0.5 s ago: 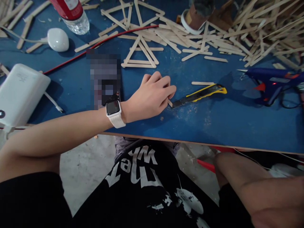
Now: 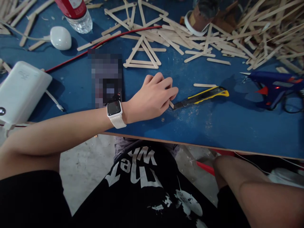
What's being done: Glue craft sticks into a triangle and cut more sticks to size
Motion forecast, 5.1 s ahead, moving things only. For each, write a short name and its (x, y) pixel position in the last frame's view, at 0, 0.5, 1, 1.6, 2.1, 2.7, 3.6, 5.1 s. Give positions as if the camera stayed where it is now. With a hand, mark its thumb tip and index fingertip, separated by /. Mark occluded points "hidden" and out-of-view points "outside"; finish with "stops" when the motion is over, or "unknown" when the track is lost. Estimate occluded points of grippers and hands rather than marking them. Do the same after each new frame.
yellow and black utility knife: (201, 96) (201, 96) (199, 97) (187, 101) (202, 95) hidden hidden (186, 99)
left hand: (166, 95)/(169, 100) (166, 96)/(169, 100) (166, 96)/(170, 100) (167, 95)/(169, 102) (166, 96)/(169, 103) (166, 96)/(168, 104) (167, 96)/(167, 104) (122, 93)/(120, 55)

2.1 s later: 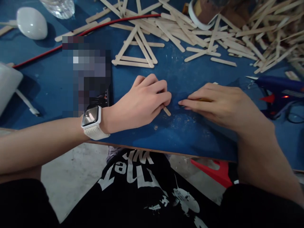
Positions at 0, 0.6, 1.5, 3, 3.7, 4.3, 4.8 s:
yellow and black utility knife: (202, 101) hidden hidden (183, 104) hidden hidden hidden
left hand: (161, 101)/(164, 108) (161, 101)/(163, 110) (162, 101)/(162, 109) (108, 97)/(101, 51) (165, 96)/(168, 101) (163, 105)/(163, 111) (163, 105)/(166, 108)

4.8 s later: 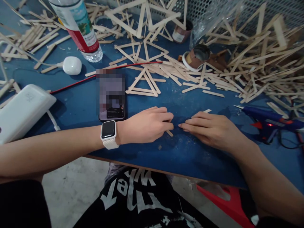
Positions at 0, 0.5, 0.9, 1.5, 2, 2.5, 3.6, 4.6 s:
yellow and black utility knife: hidden (181, 127) (181, 127) (196, 124) (196, 125) (198, 125) (184, 129) hidden
left hand: (165, 126)/(168, 129) (166, 126)/(170, 130) (165, 126)/(171, 131) (163, 124)/(171, 129) (163, 124)/(172, 129) (163, 124)/(172, 130) (162, 126)/(176, 130) (162, 126)/(178, 130)

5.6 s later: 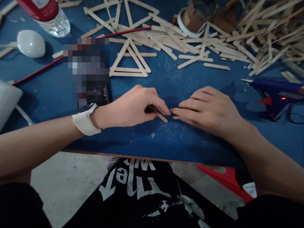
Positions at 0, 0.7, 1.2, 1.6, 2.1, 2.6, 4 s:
yellow and black utility knife: hidden (179, 113) (178, 113) (178, 113) (194, 103) (181, 112) (199, 102)
right hand: (175, 114)/(171, 111) (188, 107)/(183, 112) (183, 110)/(184, 111) (181, 110)/(184, 113) (182, 108)/(185, 110) (182, 109)/(175, 113) (179, 110)/(172, 114)

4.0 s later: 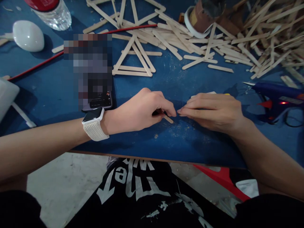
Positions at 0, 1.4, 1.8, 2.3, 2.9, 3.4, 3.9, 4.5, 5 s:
yellow and black utility knife: (204, 104) (183, 114) (182, 116) (182, 116) (204, 108) (205, 108) (179, 118) (173, 119) (208, 111)
left hand: (162, 111)/(174, 119) (163, 113)/(174, 121) (163, 115)/(175, 123) (162, 115)/(177, 122) (163, 116)/(176, 124) (164, 117)/(176, 125) (162, 114)/(171, 122) stops

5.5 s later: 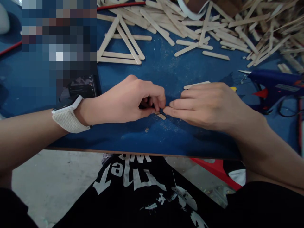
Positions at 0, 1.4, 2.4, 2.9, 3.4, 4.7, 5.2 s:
yellow and black utility knife: (199, 101) (162, 112) (199, 104) (196, 101) (193, 98) (176, 110) (177, 110)

